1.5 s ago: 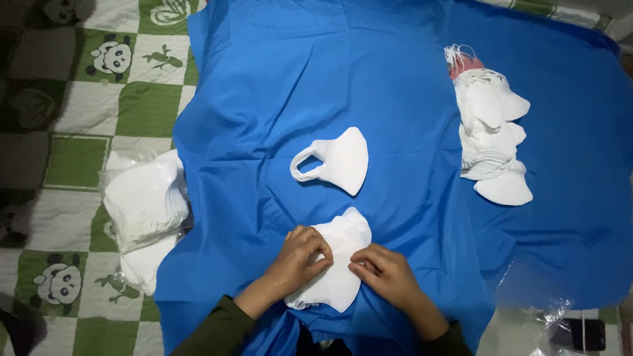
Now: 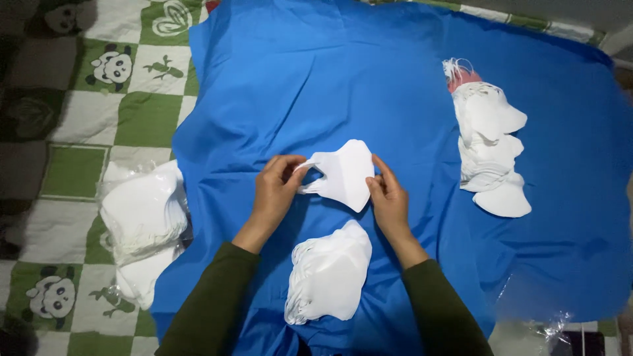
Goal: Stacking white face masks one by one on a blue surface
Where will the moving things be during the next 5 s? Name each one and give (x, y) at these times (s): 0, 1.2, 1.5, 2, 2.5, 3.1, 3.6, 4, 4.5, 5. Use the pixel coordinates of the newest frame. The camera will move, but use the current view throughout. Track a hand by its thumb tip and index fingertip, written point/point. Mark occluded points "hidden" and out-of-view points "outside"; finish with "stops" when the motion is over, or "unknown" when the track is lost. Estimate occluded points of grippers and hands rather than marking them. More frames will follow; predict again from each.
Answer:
white face mask: (338, 259) (338, 259) (338, 259) (338, 259) (339, 269) (358, 238) (350, 174) (345, 174) (340, 174) (338, 175)
left hand: (307, 171)/(305, 160) (300, 172)/(306, 160) (311, 203)/(309, 176) (327, 276)/(330, 262) (332, 268)/(329, 261) (316, 251)/(323, 227) (304, 170)/(307, 156) (302, 172)/(311, 157) (297, 174)/(312, 161) (297, 175)/(307, 166)
right hand: (372, 179)/(377, 158) (362, 182)/(353, 168) (379, 198)/(373, 182) (359, 270)/(351, 256) (354, 276)/(352, 266) (381, 246)/(386, 217) (372, 180)/(378, 158) (367, 182)/(372, 162) (362, 181)/(359, 164) (359, 186)/(350, 170)

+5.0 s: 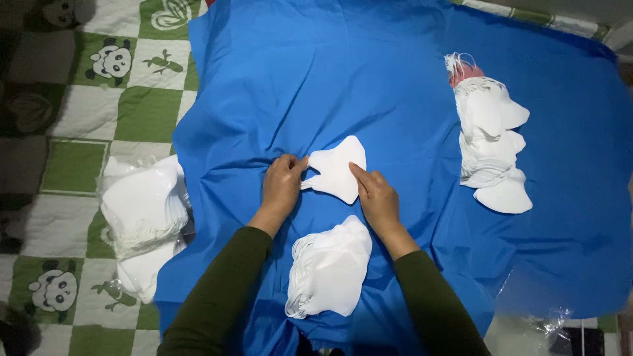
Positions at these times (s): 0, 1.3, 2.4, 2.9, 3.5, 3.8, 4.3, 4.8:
white face mask: (338, 259) (337, 259) (357, 195) (347, 168) stops
left hand: (298, 170)/(308, 161) (330, 233)/(330, 226) (316, 183)/(318, 168) (306, 162)/(307, 149) (303, 165)/(310, 153) (301, 166)/(309, 153) (304, 169)/(298, 145) (337, 274)/(345, 248)
right hand: (360, 181)/(351, 165) (345, 283)/(359, 261) (377, 208)/(389, 181) (366, 179)/(376, 158) (362, 181)/(366, 162) (360, 180)/(362, 162) (365, 181)/(368, 161) (367, 268)/(364, 249)

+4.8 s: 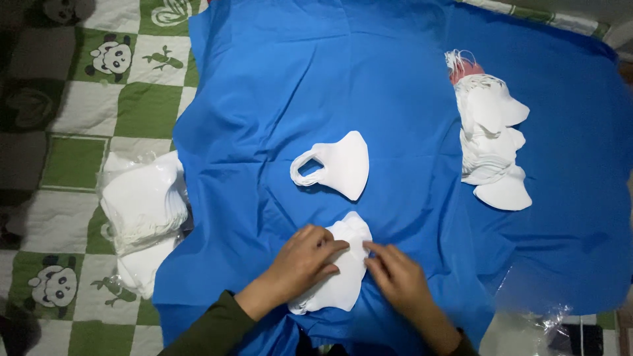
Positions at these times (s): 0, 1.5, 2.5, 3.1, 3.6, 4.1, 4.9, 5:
white face mask: (340, 277) (348, 284) (345, 164) (342, 164) stops
white face mask: hidden hidden (337, 271) (337, 271) (337, 271) (337, 271) (342, 289) (353, 273)
left hand: (337, 270)/(346, 244) (330, 289)/(327, 282) (305, 159)/(307, 148) (303, 162)/(308, 150) (306, 161)/(301, 142) (299, 158)/(290, 133) (333, 270)/(357, 235) (331, 279)/(326, 266)
right hand: (367, 264)/(364, 245) (369, 298)/(379, 259) (367, 177)/(366, 159) (362, 178)/(361, 162) (368, 181)/(372, 160) (346, 284)/(360, 256) (363, 289)/(363, 280) (383, 270)/(383, 267)

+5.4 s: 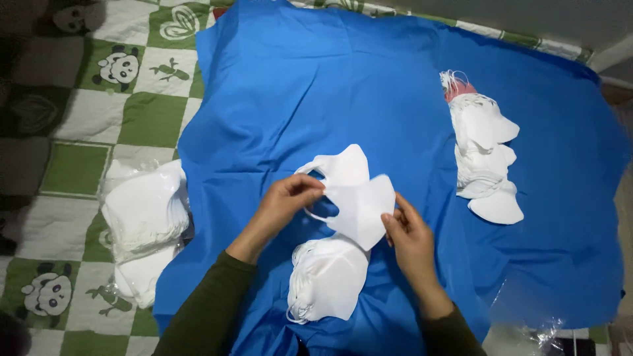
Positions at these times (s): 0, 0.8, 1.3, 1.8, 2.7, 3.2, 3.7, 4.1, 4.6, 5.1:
white face mask: (363, 211) (348, 177) (345, 176) (343, 176) (347, 175) (347, 175) (347, 175) hidden hidden hidden
white face mask: (337, 282) (337, 282) (337, 282) (337, 282) (337, 282) (343, 290) (365, 229) (354, 178) (349, 176) (345, 176)
left hand: (321, 193)/(323, 183) (306, 172)/(307, 161) (304, 174)/(311, 163) (303, 176)/(310, 163) (304, 175)/(303, 157) (348, 315)/(360, 266) (324, 227)/(326, 208) (306, 170)/(307, 159) (306, 171)/(310, 161) (303, 175)/(309, 161)
right hand: (386, 216)/(394, 194) (369, 180)/(370, 164) (365, 180)/(361, 167) (365, 185)/(357, 172) (346, 284)/(355, 258) (357, 291)/(356, 286) (388, 238)/(392, 216) (376, 182)/(382, 162) (368, 181)/(367, 166) (363, 184)/(359, 170)

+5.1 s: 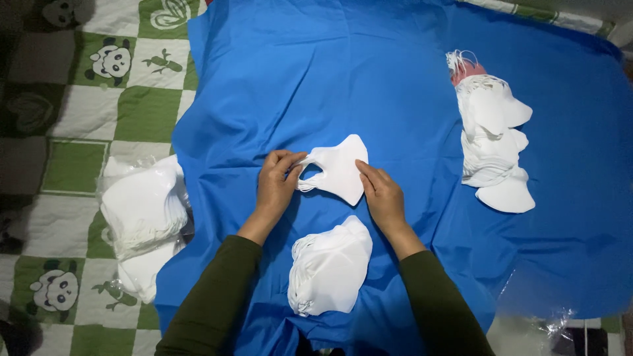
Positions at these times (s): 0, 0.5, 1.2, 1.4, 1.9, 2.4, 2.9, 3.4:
white face mask: (338, 271) (338, 271) (338, 271) (337, 287) (360, 219) (349, 172) stops
left hand: (299, 168)/(305, 154) (306, 173)/(298, 146) (328, 283)/(320, 264) (326, 303)/(317, 280) (306, 205)/(303, 201) (304, 168)/(303, 152) (301, 168)/(304, 150) (327, 177)/(323, 148)
right hand: (363, 176)/(358, 162) (376, 176)/(375, 156) (345, 289)/(357, 284) (351, 299)/(359, 300) (385, 224)/(394, 199) (368, 178)/(374, 155) (363, 176)/(366, 157) (359, 175)/(385, 152)

